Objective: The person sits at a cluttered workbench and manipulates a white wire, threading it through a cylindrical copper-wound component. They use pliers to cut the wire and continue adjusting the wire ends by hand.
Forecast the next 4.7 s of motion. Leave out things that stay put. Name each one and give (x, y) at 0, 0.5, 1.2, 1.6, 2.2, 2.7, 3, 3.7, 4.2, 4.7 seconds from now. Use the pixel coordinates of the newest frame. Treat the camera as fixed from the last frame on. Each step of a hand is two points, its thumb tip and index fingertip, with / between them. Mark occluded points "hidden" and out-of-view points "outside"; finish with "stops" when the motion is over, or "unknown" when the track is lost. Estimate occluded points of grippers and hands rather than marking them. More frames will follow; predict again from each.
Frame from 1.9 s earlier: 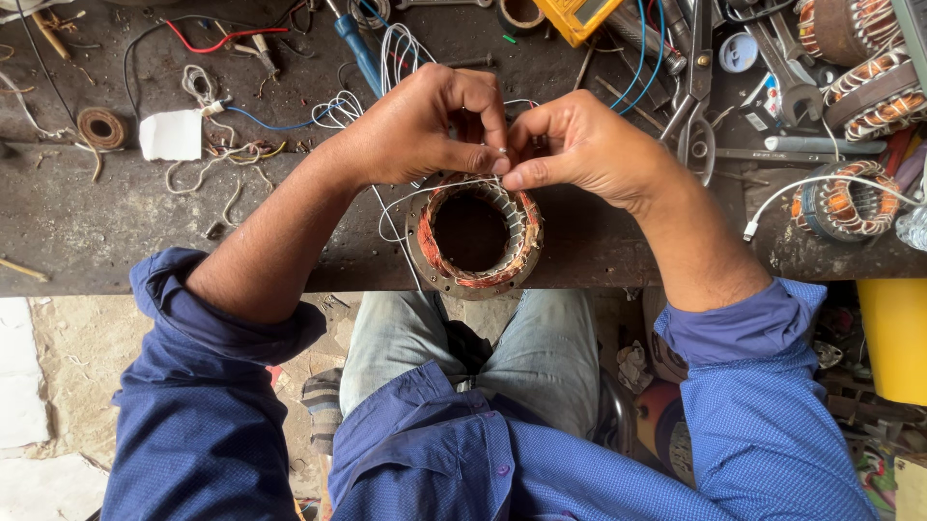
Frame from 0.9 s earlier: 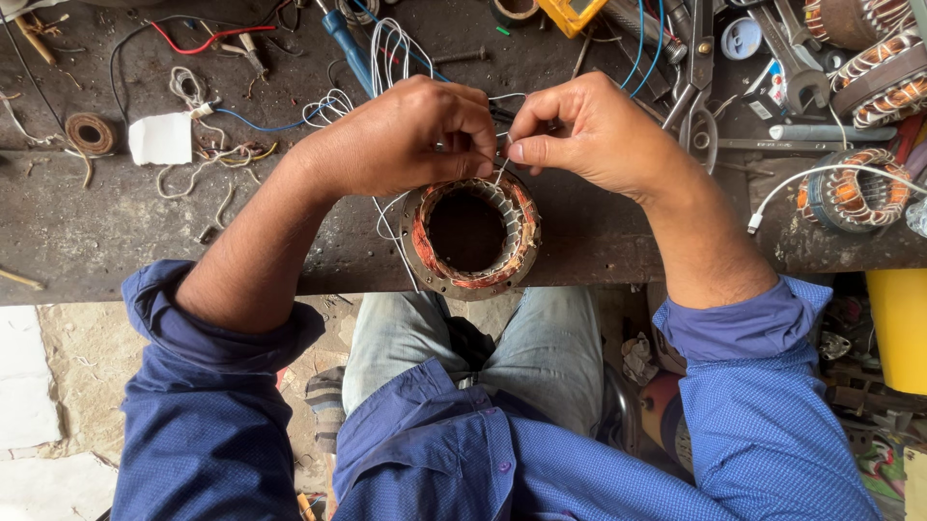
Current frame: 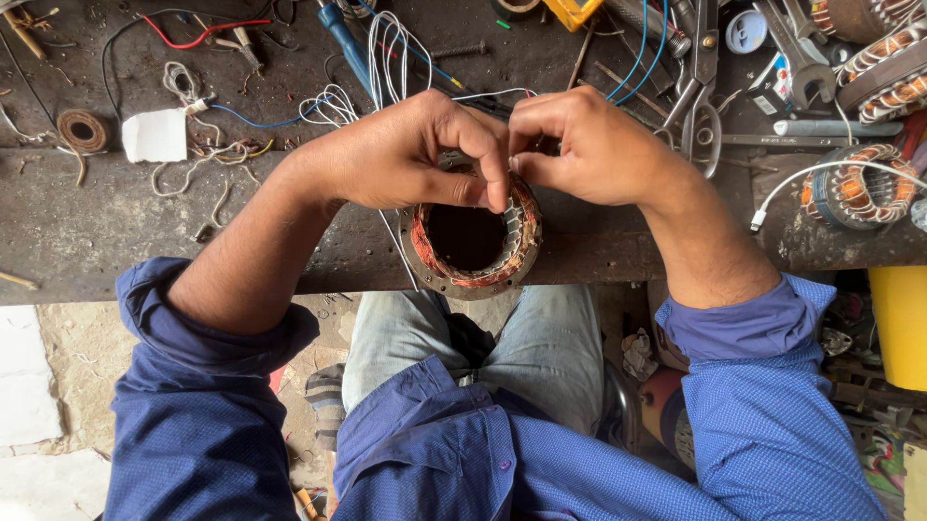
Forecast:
white binding string: (388, 61) (389, 60) (389, 59) (394, 56) (498, 150) (490, 144) (493, 146) (499, 154) (493, 133) (490, 143)
left hand: (482, 207)/(498, 210) (483, 205)/(497, 198) (480, 174)/(500, 182) (481, 159)/(496, 142) (507, 130)/(499, 113) (486, 176)/(457, 158) (486, 174)/(472, 158) (492, 176)/(479, 165) (483, 137)/(481, 125) (485, 154)/(488, 143)
right hand: (514, 170)/(519, 160) (512, 155)/(503, 152) (514, 168)/(497, 161) (508, 161)/(488, 151) (504, 163)/(492, 145) (504, 156)/(496, 151) (508, 162)/(499, 149) (505, 160)/(503, 146) (499, 160)/(505, 138) (499, 151)/(498, 137)

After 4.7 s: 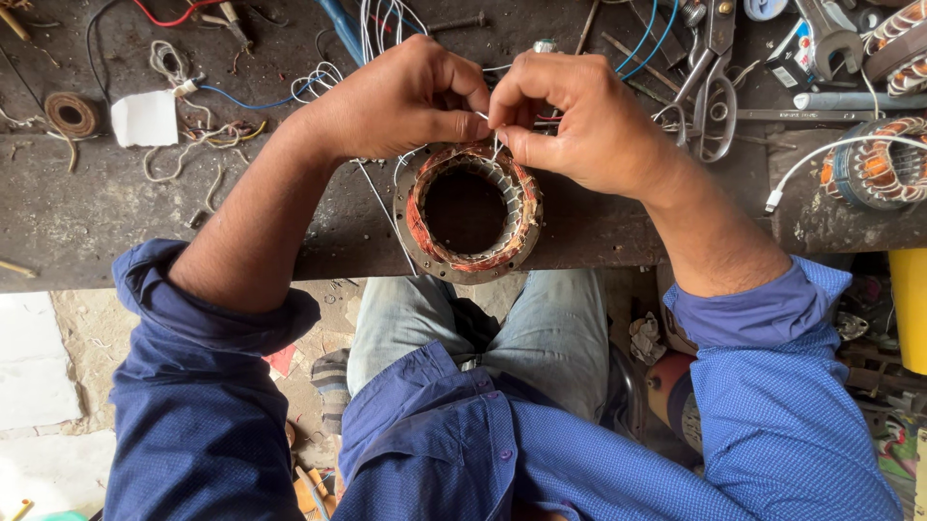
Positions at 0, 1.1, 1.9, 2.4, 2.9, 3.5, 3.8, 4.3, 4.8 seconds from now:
white binding string: (491, 127) (488, 119) (479, 84) (392, 86) (339, 82) (235, 281) (301, 304) (451, 398) (453, 367)
left hand: (487, 138)/(489, 127) (477, 138)/(478, 132) (459, 36)/(458, 56) outside outside/(163, 5) (44, 487)/outside (299, 419)/(280, 395) (319, 425)/(300, 406) (351, 367)/(357, 353)
right hand: (500, 135)/(499, 121) (504, 128)/(515, 127) (505, 94)/(511, 84) (481, 210)/(448, 116) (489, 174)/(450, 140) (485, 155)/(449, 115) (467, 332)/(471, 288) (642, 390)/(619, 383) (612, 321)/(651, 311)

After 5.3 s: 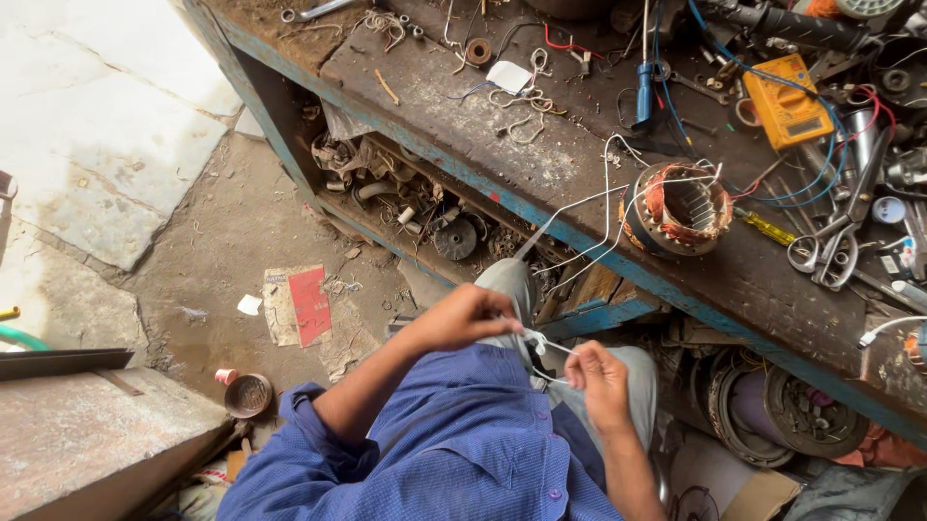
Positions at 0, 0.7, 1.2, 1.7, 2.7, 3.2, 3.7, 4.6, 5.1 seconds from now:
white binding string: (539, 340) (526, 284) (564, 329) (529, 349) (585, 319) (654, 384) (630, 328) (609, 322) (576, 331)
left hand: (518, 331)/(511, 328) (406, 203)/(407, 210) (400, 275)/(378, 249) (347, 232)/(344, 213) (576, 306)/(588, 277) (455, 237)/(450, 233) (613, 315)/(593, 309) (593, 344)/(598, 337) (550, 320)/(537, 314)
right hand: (583, 347)/(570, 365) (718, 348)/(696, 370) (858, 408)/(820, 434) (735, 368)/(754, 363) (601, 356)/(597, 359) (822, 484)/(844, 489) (657, 347)/(639, 369) (592, 342)/(593, 327) (605, 346)/(591, 357)

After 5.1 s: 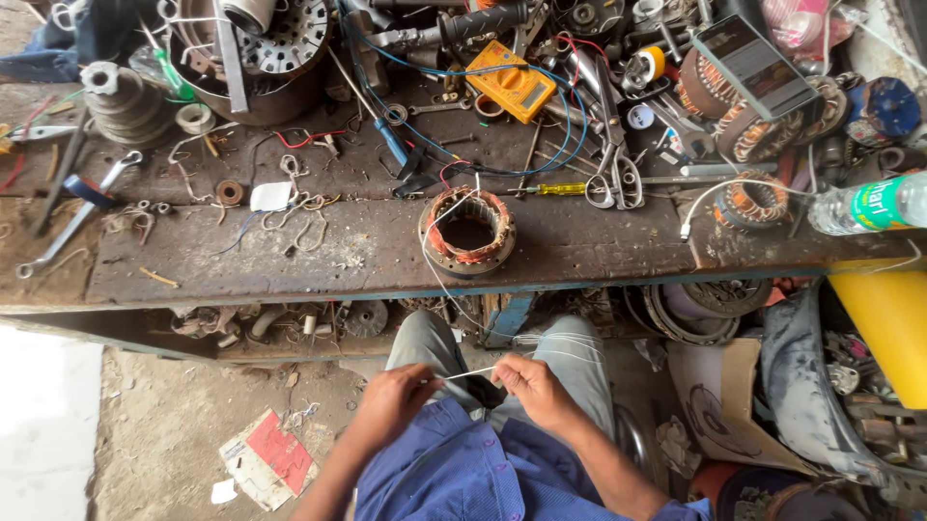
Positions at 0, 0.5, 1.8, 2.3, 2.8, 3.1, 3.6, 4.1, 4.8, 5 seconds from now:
white binding string: (466, 375) (470, 381) (456, 247) (450, 277) (450, 266) (444, 234) (441, 231) (452, 231) (416, 227) (487, 266)
thin copper wire needle: hidden hidden hidden hidden hidden hidden hidden hidden (598, 193) (618, 204)
left hand: (437, 386)/(425, 386) (468, 394)/(462, 365) (415, 245)/(409, 240) (403, 293)/(395, 286) (402, 277)/(396, 274) (405, 229)/(400, 232) (403, 233)/(398, 237) (411, 233)/(405, 240) (337, 242)/(329, 248) (339, 259)/(338, 266)
right hand: (497, 370)/(496, 384) (489, 378)/(489, 381) (526, 229)/(533, 244) (521, 261)/(530, 271) (511, 247)/(528, 254) (618, 62)/(606, 62) unknown

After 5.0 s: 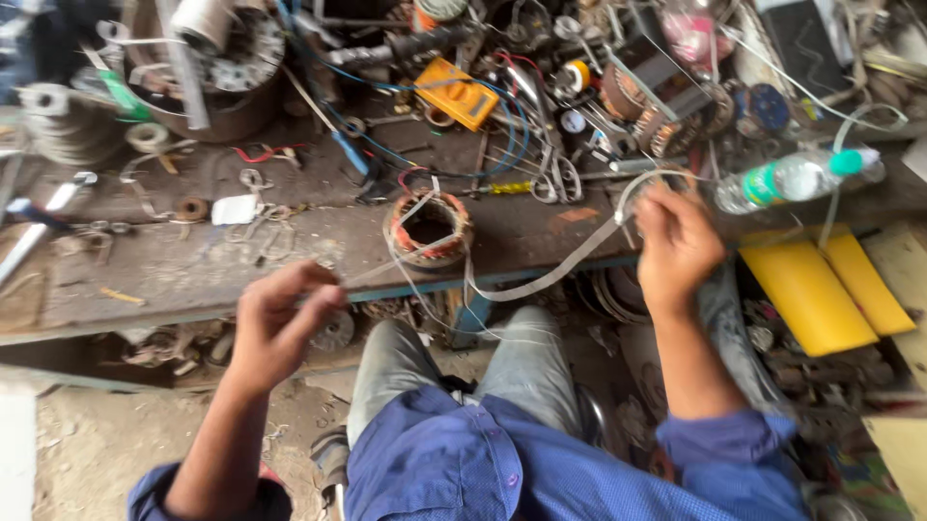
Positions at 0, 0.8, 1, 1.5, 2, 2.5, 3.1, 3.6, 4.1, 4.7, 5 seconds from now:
white binding string: (471, 282) (480, 318) (479, 330) (477, 330) (455, 355) (481, 347) (487, 338) (485, 330) (480, 311) (465, 314) (472, 320)
thin copper wire needle: (582, 216) (514, 338) (499, 364) (481, 373) (453, 369) (473, 362) (492, 355) (483, 360) (479, 343) (473, 316) (471, 332)
left hand: (332, 289)/(330, 296) (494, 392)/(495, 346) (488, 368)/(491, 361) (407, 372)/(397, 351) (444, 378)/(445, 380) (422, 390)/(419, 393) (456, 361)/(455, 352) (477, 376)/(473, 371) (470, 350)/(473, 350) (472, 328)/(471, 319) (466, 344)/(463, 339)
right hand: (644, 206)/(646, 198) (540, 374)/(541, 366) (506, 371)/(506, 362) (494, 377)/(492, 371) (464, 373)/(464, 366) (539, 339)/(539, 333) (504, 356)/(505, 349) (490, 366)/(489, 356) (489, 339)/(485, 337) (480, 321)/(479, 312) (477, 333)/(477, 329)

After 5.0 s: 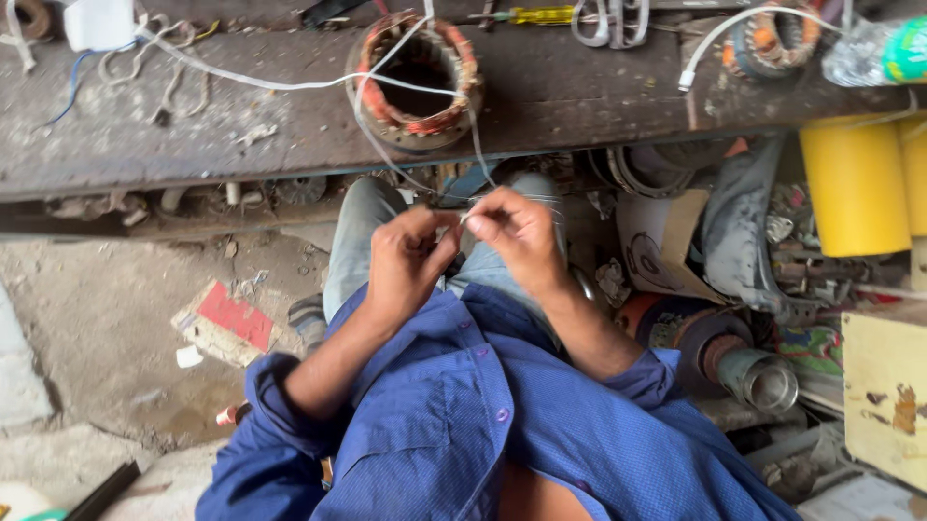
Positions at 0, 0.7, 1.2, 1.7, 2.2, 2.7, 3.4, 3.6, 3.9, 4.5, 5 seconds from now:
white binding string: (466, 203) (379, 157) (429, 158) (380, 146) (368, 154) (377, 159) stops
large metal scissors: (614, 14) outside (656, 104) (507, 232) (477, 256) (478, 246) (478, 236) (476, 239) (474, 237) (465, 234) (464, 234)
thin copper wire needle: (465, 219) (429, 172) (428, 125) (412, 166) (397, 173) (408, 178) hidden hidden hidden hidden hidden
left hand: (457, 233)/(454, 227) (421, 178)/(430, 167) (422, 129)/(428, 130) (413, 174)/(409, 162) (395, 176)/(390, 164) (404, 188)/(401, 170) (409, 193)/(402, 201) (404, 194)/(396, 205) (402, 194)/(394, 209) (419, 199)/(416, 201) (422, 202)/(421, 206)
right hand: (472, 220)/(472, 215) (598, 9)/outside (630, 191)/(632, 168) (499, 312)/(543, 244) (483, 326)/(516, 269) (476, 317)/(517, 261) (470, 301)/(517, 254) (468, 299)/(516, 255) (468, 293)/(514, 253) (456, 305)/(502, 246) (454, 289)/(499, 243)

